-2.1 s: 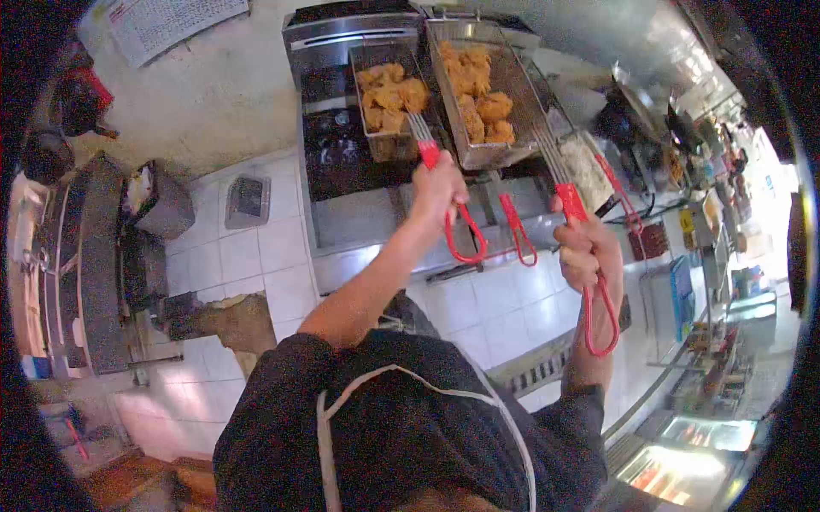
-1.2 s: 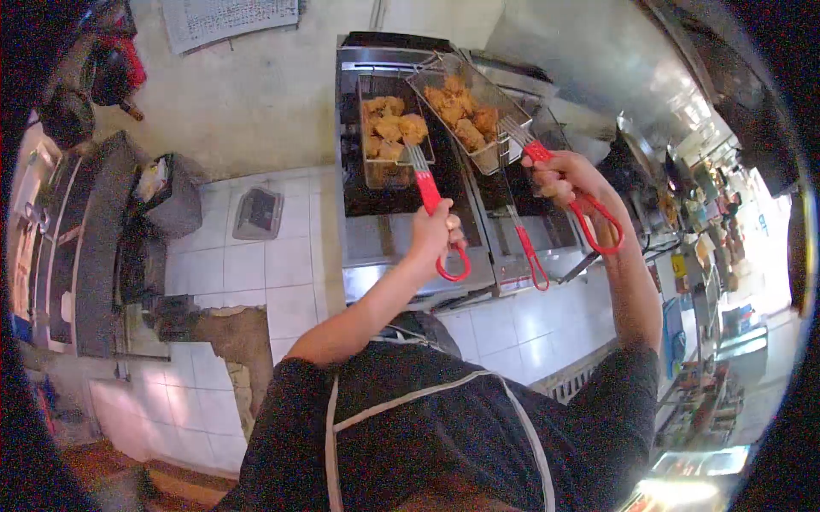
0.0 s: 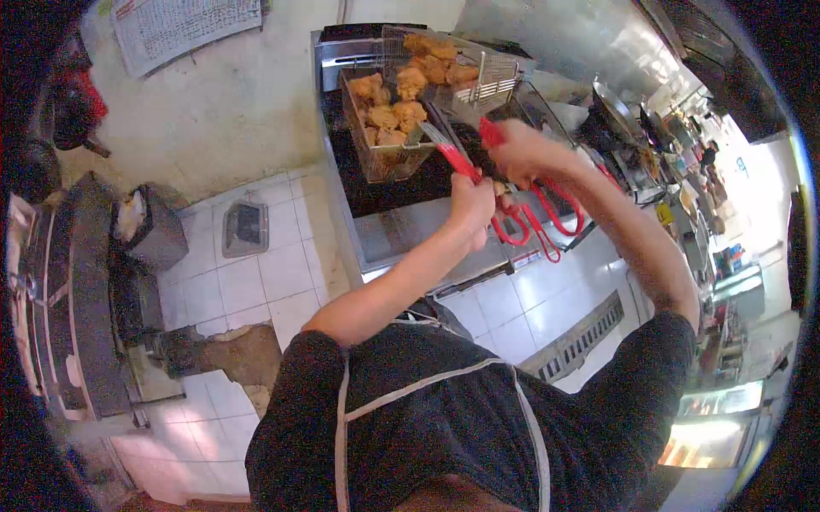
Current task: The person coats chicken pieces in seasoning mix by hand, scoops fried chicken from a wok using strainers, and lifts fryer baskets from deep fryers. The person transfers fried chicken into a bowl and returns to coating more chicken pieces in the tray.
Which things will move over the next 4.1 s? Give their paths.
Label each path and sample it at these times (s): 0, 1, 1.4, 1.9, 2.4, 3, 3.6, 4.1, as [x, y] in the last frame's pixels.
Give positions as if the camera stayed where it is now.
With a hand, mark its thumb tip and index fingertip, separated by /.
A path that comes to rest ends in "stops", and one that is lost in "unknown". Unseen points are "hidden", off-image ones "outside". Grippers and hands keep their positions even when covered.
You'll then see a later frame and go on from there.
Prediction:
wire fryer basket with red handle: [392, 128] [398, 132] [401, 131] [411, 124] [417, 123] [417, 126] [417, 136] [417, 136]
wire fryer basket with red handle: [448, 77] [472, 79] [504, 96] [530, 153] [529, 164] [568, 166] [590, 192] [588, 199]
batch of fried chicken pieces: [436, 61] [452, 73] [488, 86] [526, 142] [527, 154] [562, 160] [590, 183] [589, 191]
left hand: [494, 182]/[492, 178] [482, 206]/[471, 194] [479, 206]/[476, 198] [479, 209]/[477, 206] [485, 205]/[484, 207] [488, 203]/[474, 197] [593, 246]/[591, 251] [591, 256]/[586, 259]
right hand: [495, 154]/[499, 157] [536, 152]/[532, 154] [561, 181]/[545, 173] [560, 251]/[547, 237] [552, 271]/[536, 258] [593, 254]/[576, 244] [599, 267]/[594, 266] [588, 249]/[583, 250]

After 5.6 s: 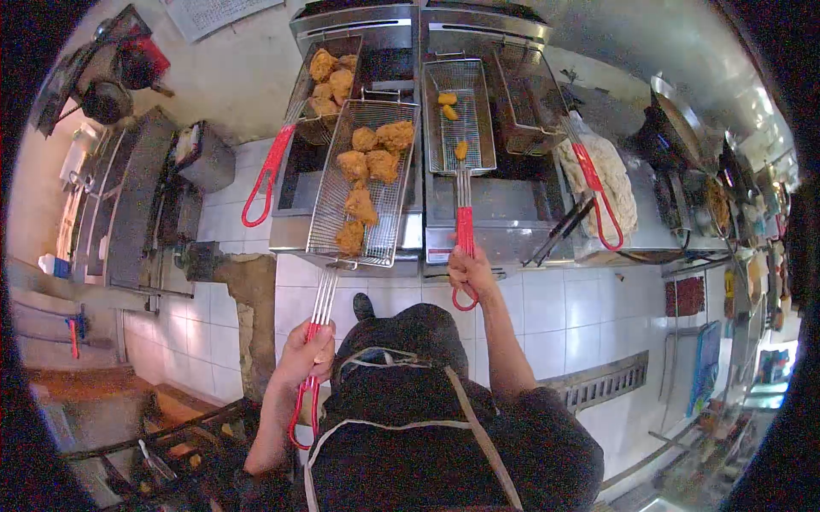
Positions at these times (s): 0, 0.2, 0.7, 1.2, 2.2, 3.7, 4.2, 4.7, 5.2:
wire fryer basket with red handle: [364, 186] [364, 182] [363, 179] [352, 115] [235, 40] [273, 33] [262, 15] [286, 22] [375, 57]
wire fryer basket with red handle and yellow nuggets: [459, 120] [457, 117] [450, 86] [472, 93] [368, 110] [372, 134] stops
batch of fried chicken pieces: [369, 173] [368, 167] [361, 166] [360, 102] [247, 21] [251, 23] [210, 21] [201, 25] [286, 50]
left hand: [329, 329]/[333, 336] [329, 324]/[333, 331] [325, 314]/[326, 318] [271, 266]/[280, 261] [198, 110]/[192, 118] [275, 105]/[275, 117] [238, 92]/[232, 108] [239, 105]/[232, 133] [368, 119]/[358, 145]
right hand: [457, 249]/[453, 238] [457, 243]/[453, 233] [472, 210]/[463, 198] [484, 222]/[474, 208] [352, 179]/[349, 178] [223, 171]/[224, 178] [208, 170]/[212, 175] [186, 188]/[192, 197] [299, 196]/[295, 195]

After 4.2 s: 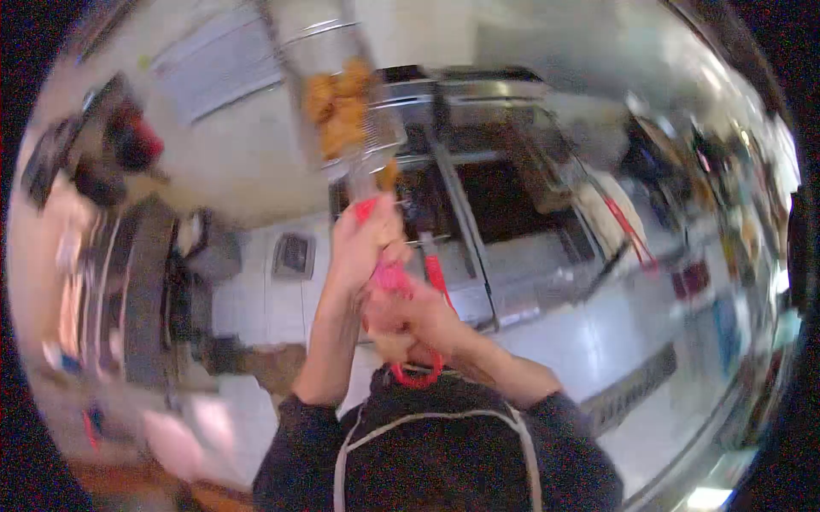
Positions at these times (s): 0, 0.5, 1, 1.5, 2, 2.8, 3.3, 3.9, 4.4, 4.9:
wire fryer basket with red handle: [343, 102] [370, 113] [447, 149] [521, 164] [565, 178] [726, 233] stops
large steel bowl: hidden hidden hidden hidden hidden hidden hidden hidden [715, 271] [703, 352]
batch of fried chicken pieces: [338, 108] [356, 114] [444, 161] [540, 165] [579, 169] hidden hidden hidden hidden hidden
left hand: [392, 201]/[387, 219] [407, 218]/[404, 248] [515, 225]/[508, 248] [566, 193]/[560, 205] [583, 213]/[581, 221] [595, 339]/[590, 340] [683, 278]/[680, 277] [723, 323]/[717, 327] [720, 339]/[714, 343] [705, 384]/[701, 382]
right hand: [375, 289]/[371, 293] [387, 316]/[387, 324] [508, 303]/[498, 303] [576, 231]/[576, 236] [615, 258]/[594, 263] [725, 338]/[723, 340] [731, 296]/[729, 296] [704, 226]/[699, 224] [725, 288]/[724, 288] [720, 328]/[717, 328]

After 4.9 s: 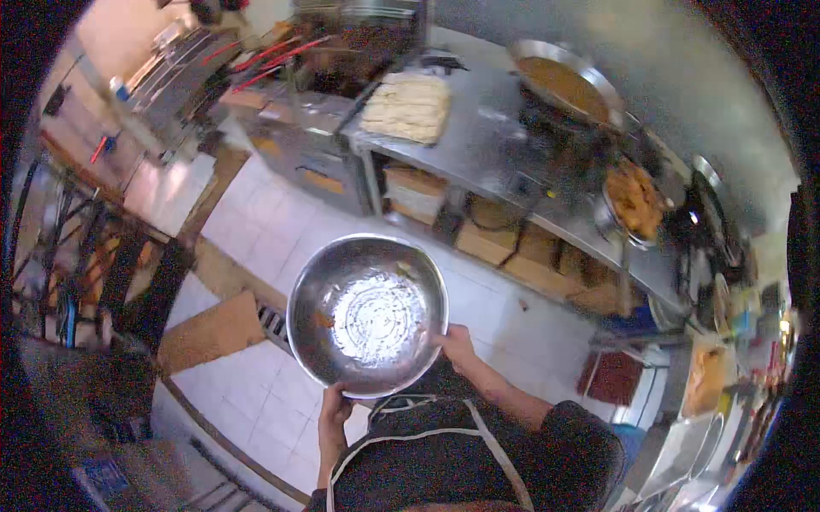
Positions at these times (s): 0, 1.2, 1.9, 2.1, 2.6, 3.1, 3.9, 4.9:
wire fryer basket with red handle: [327, 58] [560, 108] [556, 124] [540, 252] [433, 407] [454, 344] [604, 87] [559, 100]
large steel bowl: [368, 315] [323, 237] [332, 289] [355, 327] [408, 409] [429, 430] [315, 398] [359, 378]
batch of fried chicken pieces: hidden [559, 87] [522, 117] [516, 284] [385, 480] [409, 442] [312, 420] [350, 385]
left hand: [347, 377]/[355, 375] [337, 329]/[337, 316] [326, 354]/[333, 350] [353, 374]/[360, 370] [422, 432]/[420, 422] [424, 428]/[425, 432] [329, 454]/[333, 442] [328, 449]/[338, 441]
right hand: [434, 333]/[433, 329] [574, 124]/[569, 123] [693, 323]/[677, 284] [654, 439]/[648, 398] [555, 471]/[528, 451] [563, 449]/[557, 436] [664, 187]/[646, 160] [578, 389]/[547, 368]

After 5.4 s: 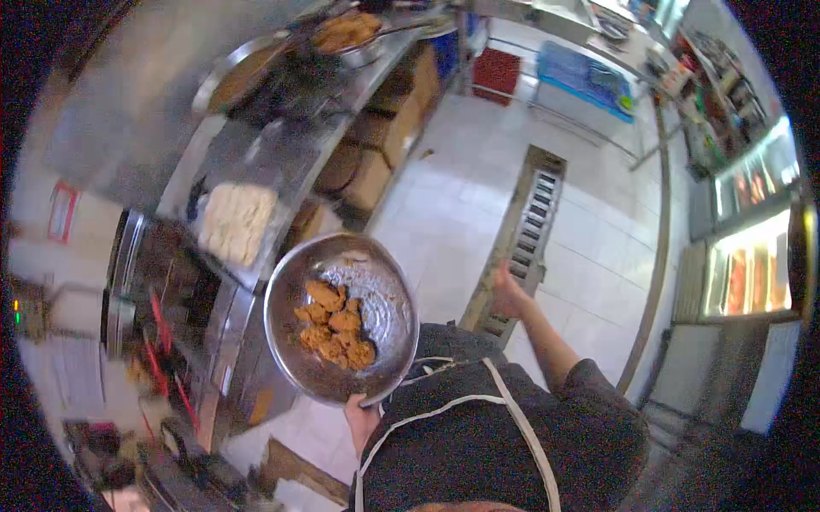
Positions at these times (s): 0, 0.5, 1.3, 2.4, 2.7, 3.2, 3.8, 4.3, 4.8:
large steel bowl: [341, 320] [482, 161] [644, 97] [660, 44] [658, 38] stops
batch of fried chicken pieces: [333, 325] [457, 160] [629, 99] [656, 46] stops
left hand: [373, 399]/[371, 397] [438, 207]/[437, 205] [612, 66]/[604, 69] [595, 57]/[589, 61] [604, 68]/[599, 69] outside outside outside outside
right hand: [483, 268]/[465, 283] [567, 178]/[525, 184] [661, 117]/[659, 118] [658, 41]/[657, 44] [650, 29]/[644, 34] outside outside outside outside

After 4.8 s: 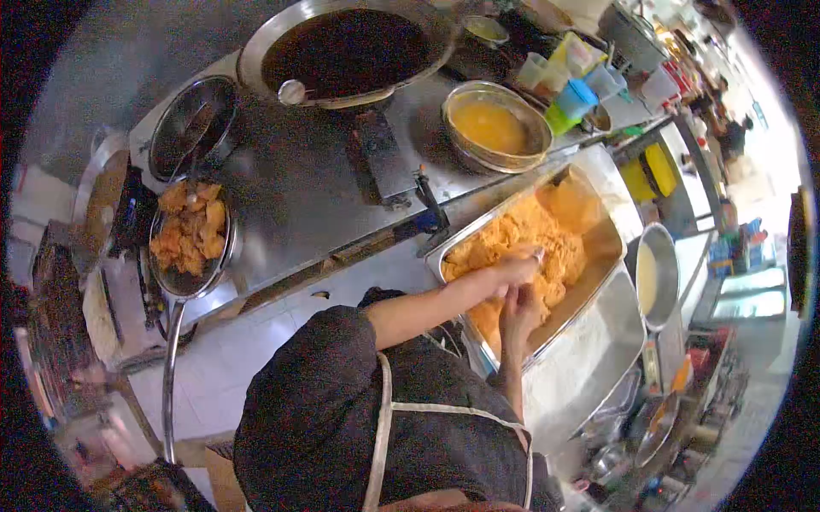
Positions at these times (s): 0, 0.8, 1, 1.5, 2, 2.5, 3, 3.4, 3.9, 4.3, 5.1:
seasoning-coated raw chicken pieces: [519, 262] [519, 262] [519, 262] [519, 262] [519, 262] [519, 262] [519, 262] [519, 262] [512, 282] [504, 284] [521, 257]
left hand: [537, 248]/[537, 268] [513, 228]/[518, 240] [508, 273]/[501, 250] [513, 322]/[523, 276] [498, 313]/[513, 277] [503, 313]/[508, 276] [529, 314]/[534, 285] [510, 342]/[516, 316] [490, 333]/[511, 316] [514, 290]/[484, 268] [529, 223]/[526, 224]
right hand: [513, 285]/[514, 292] [497, 359]/[513, 352] [515, 354]/[512, 353] [531, 336]/[526, 339] [512, 301]/[510, 301] [547, 296]/[534, 284] [514, 287]/[518, 283] [574, 307]/[556, 291] [564, 304]/[566, 295] [515, 305]/[520, 308] [561, 259]/[569, 249]

